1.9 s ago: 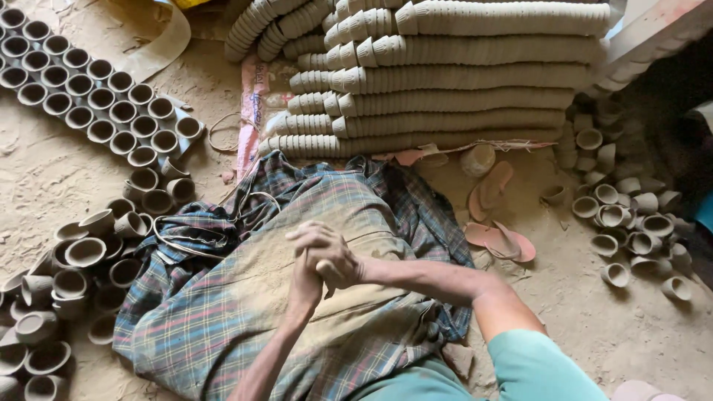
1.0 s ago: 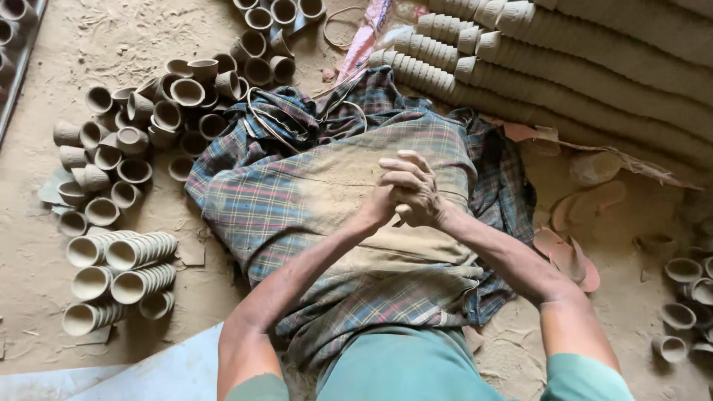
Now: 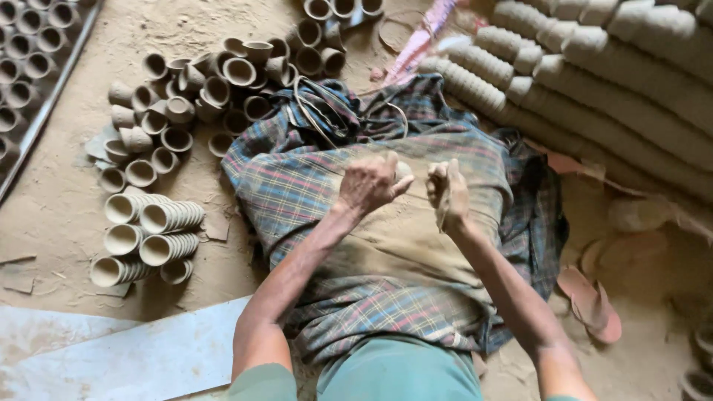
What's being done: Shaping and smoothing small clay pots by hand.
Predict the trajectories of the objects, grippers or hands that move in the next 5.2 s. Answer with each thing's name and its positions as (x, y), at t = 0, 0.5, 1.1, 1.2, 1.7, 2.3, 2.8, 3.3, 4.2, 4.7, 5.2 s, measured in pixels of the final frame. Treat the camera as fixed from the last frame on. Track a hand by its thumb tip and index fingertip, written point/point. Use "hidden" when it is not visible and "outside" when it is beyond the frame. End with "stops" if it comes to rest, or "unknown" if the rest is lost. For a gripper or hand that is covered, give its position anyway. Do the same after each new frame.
small ribbed clay cup: (401, 173) (397, 183) (412, 182) (412, 186) (416, 179) (422, 194) (414, 193) (418, 188) (423, 167) (427, 175) (438, 186)
worn dusty piece of sandpaper: (443, 204) (453, 194) (441, 186) (442, 182) (440, 187) (435, 199) (425, 202) (430, 205) (433, 189) (446, 187) (451, 192)
left hand: (413, 176)/(389, 166) (395, 169)/(397, 179) (401, 171)/(408, 176) (398, 174)/(409, 180) (422, 184)/(406, 164) (428, 208)/(420, 175) (422, 206)/(420, 174) (421, 206)/(420, 169) (429, 177)/(420, 148) (437, 187)/(429, 154) (442, 197)/(435, 174)
right hand: (458, 159)/(444, 178) (477, 156)/(456, 168) (456, 189)/(431, 151) (451, 137)/(439, 147) (454, 142)/(441, 156) (444, 153)/(424, 151) (439, 159)/(427, 146) (442, 169)/(413, 156) (457, 154)/(427, 141) (468, 156)/(436, 140) (470, 177)/(451, 146)

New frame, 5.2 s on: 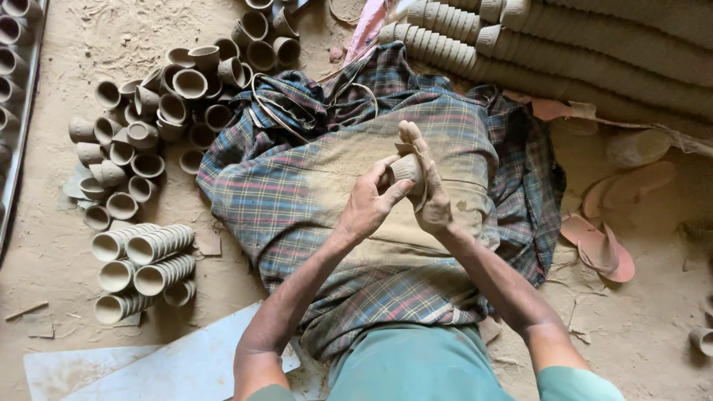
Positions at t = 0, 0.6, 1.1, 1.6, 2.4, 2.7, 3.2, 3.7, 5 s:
small ribbed clay cup: (405, 172) (410, 180) (419, 184) (425, 177) (419, 189) (422, 176) (414, 195) (422, 185) (408, 204)
worn dusty piece of sandpaper: (418, 178) (415, 199) (426, 185) hidden hidden (433, 193) (433, 197) (433, 202) hidden
left hand: (410, 184)/(401, 158) (408, 197)/(403, 162) (419, 186)/(425, 192) (401, 192)/(431, 178) (402, 198)/(430, 178) (410, 191)/(411, 161) (410, 215)/(411, 174) (403, 190)/(406, 181) (385, 206)/(409, 183)
right hand: (434, 160)/(412, 126) (423, 160)/(401, 135) (435, 181)/(425, 138) (450, 168)/(423, 140) (448, 174)/(422, 153) (452, 166)/(427, 146) (443, 187)/(421, 163) (450, 177)/(427, 154) (432, 184)/(397, 173)

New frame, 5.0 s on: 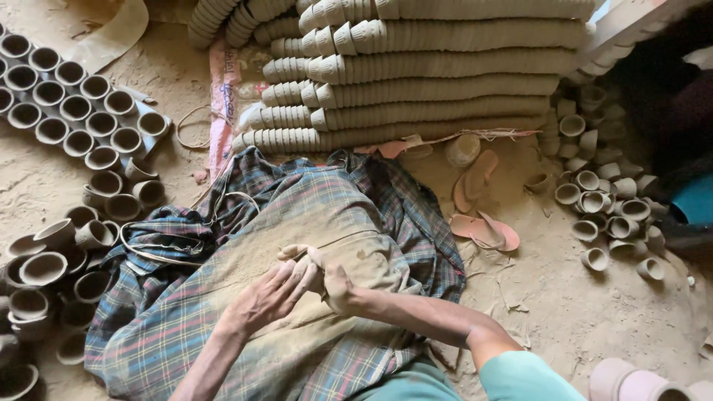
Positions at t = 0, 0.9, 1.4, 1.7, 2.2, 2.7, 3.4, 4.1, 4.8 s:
small ribbed clay cup: (312, 274) (307, 261) (306, 258) (305, 256) (269, 256) (274, 256) (272, 261) (292, 219) (287, 205)
worn dusty piece of sandpaper: hidden hidden hidden (299, 242) (317, 245) (293, 247) (293, 259) hidden hidden
left hand: (293, 286)/(303, 256) (290, 278)/(305, 250) (298, 257)/(315, 266) (310, 270)/(291, 240) (278, 272)/(264, 242) (276, 262)/(272, 242) (248, 249)/(280, 252) (286, 212)/(286, 206) (279, 205)/(293, 202)
right hand: (321, 248)/(288, 253) (308, 236)/(282, 237) (311, 271)/(286, 250) (310, 235)/(281, 224) (318, 210)/(286, 225) (320, 220)/(284, 234) (293, 268)/(274, 265) (311, 259)/(293, 253) (294, 237)/(293, 236)

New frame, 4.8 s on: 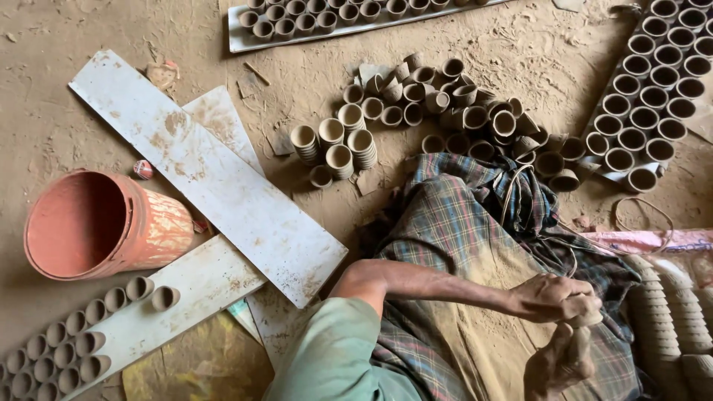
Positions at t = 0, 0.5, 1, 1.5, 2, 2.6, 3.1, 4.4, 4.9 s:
small ribbed clay cup: (584, 309) (585, 309) (580, 312) (583, 311) (568, 305) (546, 291) (559, 295) (576, 295) (565, 293)
worn dusty piece of sandpaper: hidden (562, 335) (559, 336) (567, 338) (557, 338) (550, 330) (544, 323) (535, 310) (535, 313)
left hand: (592, 304)/(582, 312) (599, 314)/(598, 311) (593, 310)/(595, 310) (599, 301)/(585, 313) (569, 303)/(556, 301) (564, 281)/(560, 294) (577, 287)/(576, 296) (588, 293)/(590, 289) (591, 277)/(573, 290)
right hand: (568, 324)/(562, 319) (601, 340)/(586, 323) (600, 335)/(578, 329) (575, 332)/(559, 337) (545, 322)/(547, 311) (554, 320)/(559, 314) (541, 308)/(532, 297) (542, 299)/(538, 294) (531, 298)/(544, 291)

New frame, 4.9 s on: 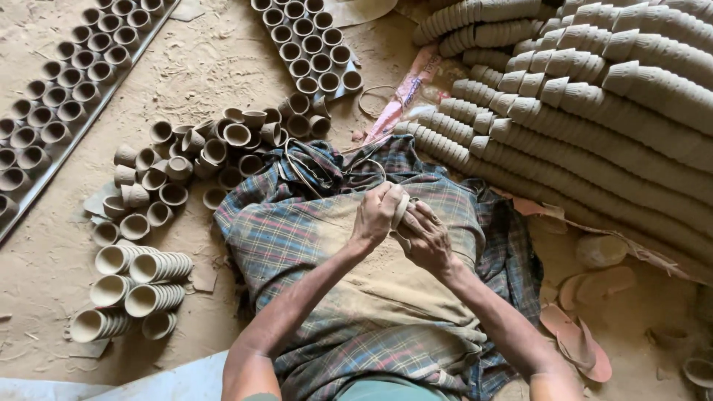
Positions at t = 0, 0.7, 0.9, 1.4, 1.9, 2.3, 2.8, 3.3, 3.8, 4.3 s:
small ribbed clay cup: (399, 208) (397, 218) (394, 214) (374, 196) (389, 212) (393, 204) (395, 216) (394, 219) (402, 221) (406, 233)
worn dusty piece of sandpaper: (403, 237) (402, 241) (401, 243) (431, 221) (403, 235) (414, 226) (407, 238) (405, 238) (412, 245) (417, 254)
left hand: (396, 185)/(402, 199) (390, 197)/(402, 207) (390, 194)/(404, 206) (362, 173)/(382, 183) (381, 200)/(390, 196) (387, 193)/(393, 191) (396, 209)/(394, 202) (390, 209)/(397, 202) (399, 225)/(405, 207) (409, 237)/(411, 217)
right hand: (391, 231)/(391, 219) (392, 242)/(391, 236) (392, 240)/(391, 231) (417, 215)/(412, 198) (405, 220)/(392, 221) (398, 223)/(406, 229) (416, 228)/(405, 232) (414, 218)/(401, 227) (411, 232)/(404, 232) (415, 239)/(406, 239)

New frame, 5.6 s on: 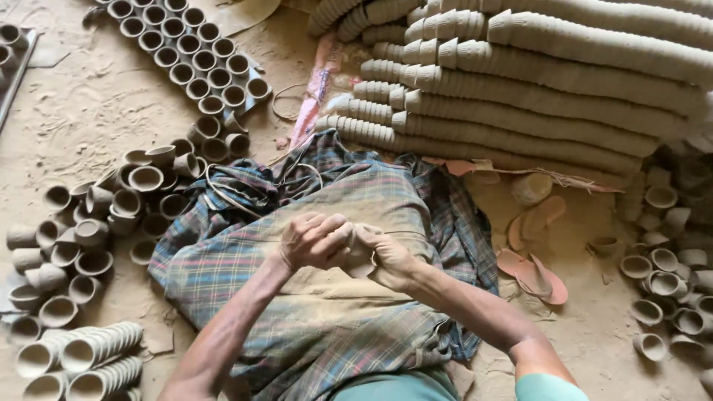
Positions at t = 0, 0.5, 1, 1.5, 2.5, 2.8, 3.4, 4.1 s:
small ribbed clay cup: (345, 236) (337, 218) (328, 224) (313, 230) (330, 236) (323, 224) (330, 224) (335, 222)
worn dusty piece of sandpaper: (359, 255) (362, 223) (358, 242) (382, 234) (350, 235) (355, 238) (352, 239) (349, 241)
left hand: (348, 240)/(345, 220) (329, 192)/(344, 208) (340, 222)/(329, 212) (294, 206)/(325, 216) (317, 207)/(339, 221) (312, 201)/(331, 212) (316, 198)/(337, 212) (324, 201)/(337, 213)
right hand: (358, 227)/(346, 234) (344, 242)/(336, 231) (364, 223)/(354, 224) (368, 225)/(358, 211) (337, 251)/(326, 240) (341, 239)/(328, 230) (338, 242)/(325, 227) (338, 243)/(333, 233)

